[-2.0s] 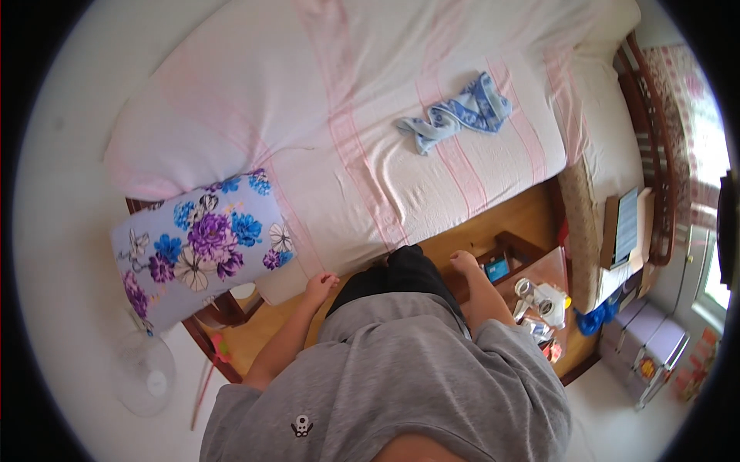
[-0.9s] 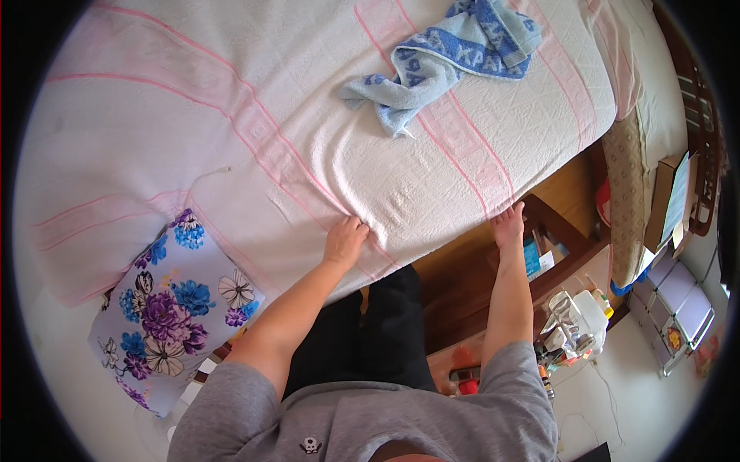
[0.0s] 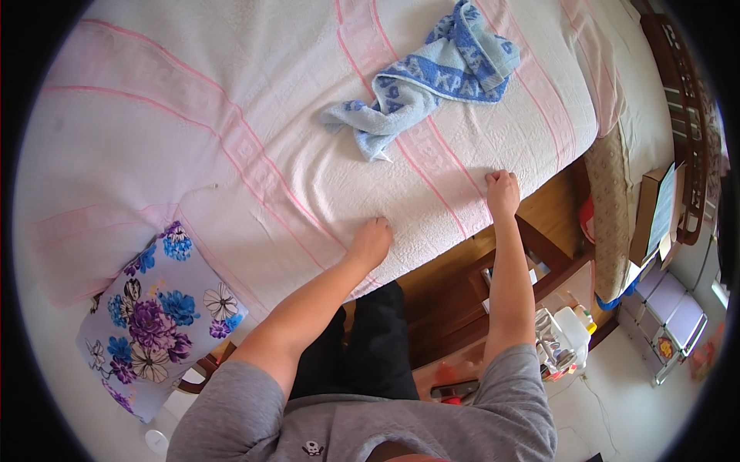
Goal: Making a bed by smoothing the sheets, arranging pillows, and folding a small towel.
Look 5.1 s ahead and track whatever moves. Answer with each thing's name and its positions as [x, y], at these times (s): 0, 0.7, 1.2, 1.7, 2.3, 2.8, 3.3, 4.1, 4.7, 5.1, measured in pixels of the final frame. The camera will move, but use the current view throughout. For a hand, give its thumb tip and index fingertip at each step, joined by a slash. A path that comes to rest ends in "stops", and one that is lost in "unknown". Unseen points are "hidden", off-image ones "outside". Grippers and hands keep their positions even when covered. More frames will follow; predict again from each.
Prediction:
blue lettered towel: [425, 81] [425, 81] [425, 81] [425, 81] [440, 81] [289, 165] [290, 178] stops
white sheet with pink stripes: [312, 115] [308, 114] [318, 95] [319, 87] [310, 81] [312, 81] [337, 79] [248, 101] [157, 170] [173, 148]
left hand: [385, 239]/[385, 235] [318, 162]/[303, 139] [265, 109]/[248, 88] [278, 102]/[258, 96] [283, 88]/[262, 99] [262, 112]/[257, 107] [278, 65]/[279, 63] [144, 163]/[152, 158] [53, 269]/[49, 277] [54, 276]/[60, 274]
right hand: [492, 177]/[498, 178] [520, 181]/[522, 187] [491, 190]/[507, 181] [430, 171]/[436, 168] [383, 140]/[390, 110] [277, 264]/[273, 237] [300, 49]/[305, 48] [178, 77]/[175, 82] unknown

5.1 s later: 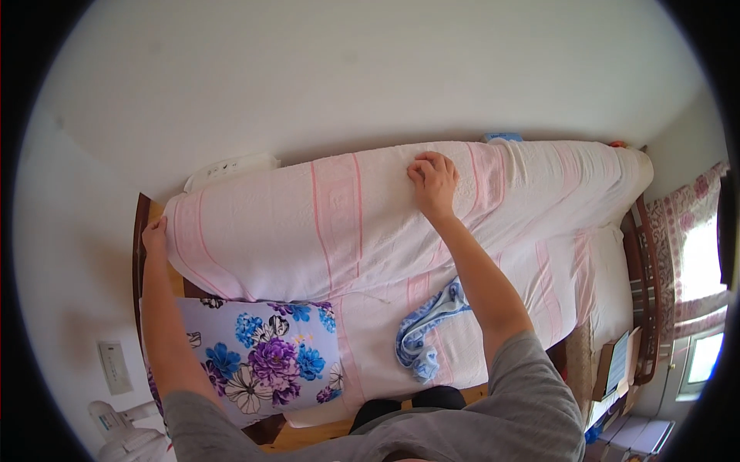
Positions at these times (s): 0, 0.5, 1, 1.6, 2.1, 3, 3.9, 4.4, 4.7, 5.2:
blue lettered towel: [425, 320] [425, 320] [425, 320] [425, 320] [425, 320] [428, 317] [421, 354] [414, 391] [422, 396] [374, 311]
white sheet with pink stripes: [399, 266] [406, 267] [432, 279] stops
left hand: [159, 215]/[161, 222] [169, 205]/[163, 198] [288, 206]/[281, 178] [310, 205]/[310, 198] [374, 358]/[368, 353] [403, 369]/[388, 360] [285, 442]/[274, 433] [252, 451]/[248, 446] [245, 450]/[240, 443] [149, 330]/[147, 316]
right hand: [412, 172]/[414, 171] [446, 168]/[457, 150] [474, 204]/[480, 187] [451, 423]/[450, 421] [467, 390]/[467, 388] [470, 319]/[472, 312] [592, 256]/[594, 232] [620, 259]/[614, 257] [631, 275]/[626, 275] [595, 158]/[589, 154]

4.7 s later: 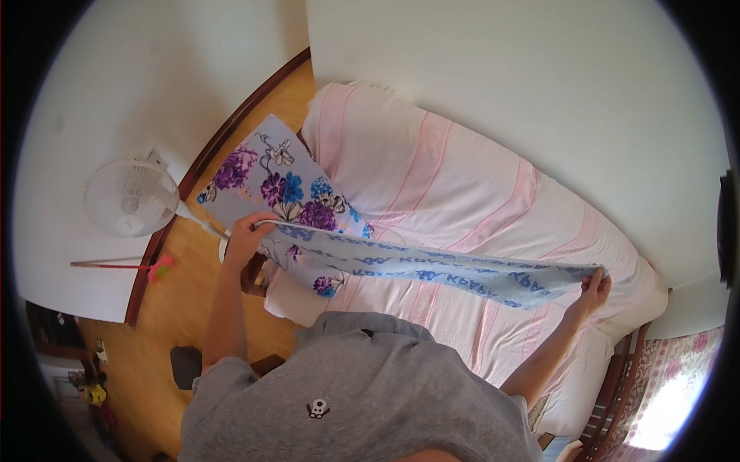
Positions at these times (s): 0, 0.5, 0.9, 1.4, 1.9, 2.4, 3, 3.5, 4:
blue lettered towel: [428, 266] [430, 200] [463, 59] [423, 147] [427, 153] [425, 152] [429, 141] [442, 157] [442, 157]
left hand: [271, 226]/[273, 219] [299, 111]/[303, 106] [289, 3]/outside [294, 141]/[297, 137] [314, 143]/[310, 137] [326, 95]/[320, 104] [352, 92]/[349, 81] [345, 152]/[345, 135] [406, 300]/[403, 302]
right hand: [601, 269]/[598, 270] [598, 189]/[596, 188] [629, 133]/[625, 129] [527, 226]/[526, 222] [524, 216]/[527, 216] [523, 174]/[535, 176] [512, 172]/[527, 165] [465, 281]/[473, 283] [445, 374]/[445, 375]

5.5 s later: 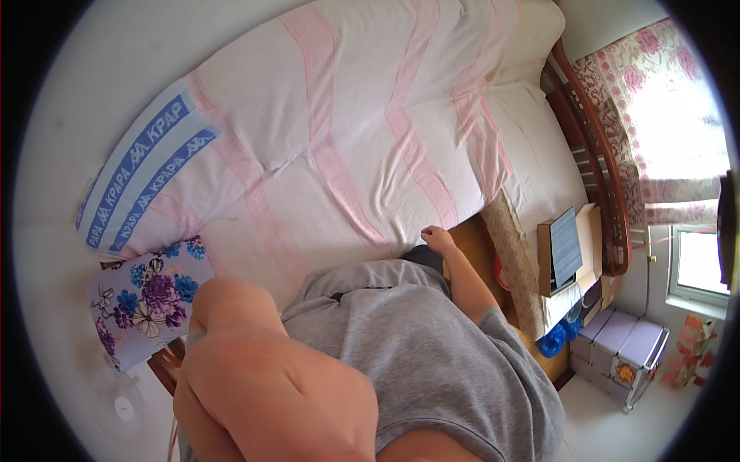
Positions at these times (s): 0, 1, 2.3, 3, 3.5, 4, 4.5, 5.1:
white sheet with pink stripes: [318, 156] [318, 156] [318, 156] [395, 135] [393, 147] [413, 139] [410, 143] [402, 133]
left hand: outside [548, 134]/[540, 142] [493, 210]/[491, 218] [461, 217]/[459, 226] [470, 218]/[469, 227] [471, 213]/[470, 220] [472, 210]/[470, 216] [474, 159]/[461, 157]
right hand: [422, 235]/[424, 233] [477, 212]/[475, 212] [504, 196]/[505, 188] [505, 186]/[506, 184] [515, 207]/[518, 210] [509, 170]/[510, 167] [501, 143]/[502, 145] [490, 153]/[489, 140]

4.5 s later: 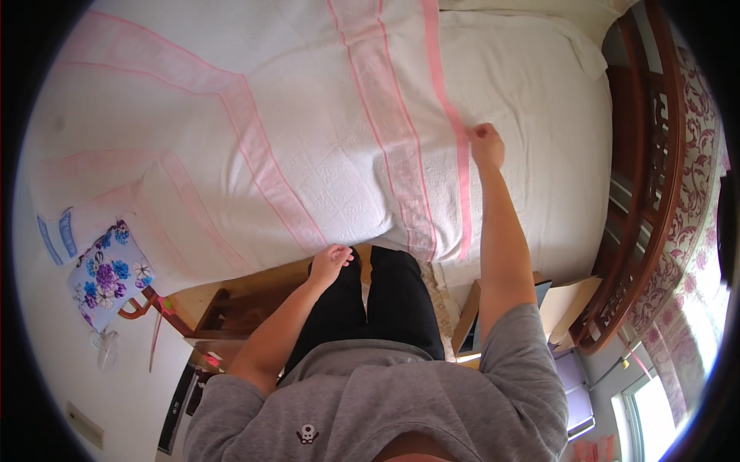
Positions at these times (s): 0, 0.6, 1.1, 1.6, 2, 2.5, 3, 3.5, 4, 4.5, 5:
white sheet with pink stripes: [272, 127] [269, 106] [262, 90] [238, 79] stops
cream seat cover: [532, 150] [532, 150] [532, 150] [532, 150] [532, 150] [532, 150] [532, 150] [521, 155] [515, 143] [520, 139] [514, 126]
left hand: [349, 250]/[350, 253] [394, 154]/[381, 140] [380, 134]/[372, 128] [307, 11]/outside unknown
right hand: [468, 131]/[473, 132] [423, 156]/[426, 130] [443, 66]/[451, 62] [410, 142]/[407, 129] [466, 204]/[471, 193] unknown

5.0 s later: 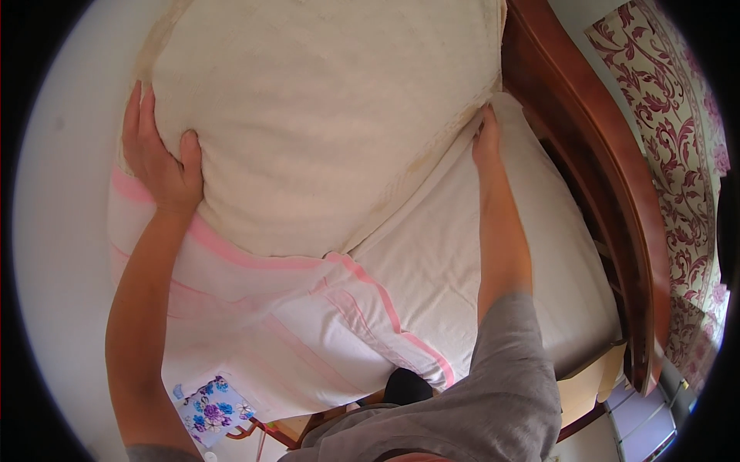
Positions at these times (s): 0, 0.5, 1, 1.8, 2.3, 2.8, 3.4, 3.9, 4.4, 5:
white sheet with pink stripes: [266, 318] [266, 318] [266, 318] [266, 318] [266, 318] [266, 318] [266, 318] [266, 318] [282, 333] [299, 342]
cream seat cover: [486, 248] [496, 253] [503, 254] [505, 249] [498, 249] [498, 249] [498, 249] [498, 249] [477, 263] [471, 276]
left hand: [187, 125]/[148, 89] [194, 123]/[154, 89] [149, 93]/[137, 67] [168, 100]/[142, 70] [178, 101]/[148, 72] [278, 270]/[275, 239] [307, 401]/[308, 391] [354, 399]/[355, 390] [422, 386]/[421, 377] [440, 381]/[442, 379]
right hand: [483, 106]/[482, 103] [427, 168]/[417, 157] [374, 194]/[372, 187] [480, 95]/[474, 93] [436, 176]/[452, 168] [435, 376]/[440, 369] [422, 411]/[423, 405] [423, 413]/[426, 407] [450, 394]/[456, 390] [459, 389]/[456, 392]

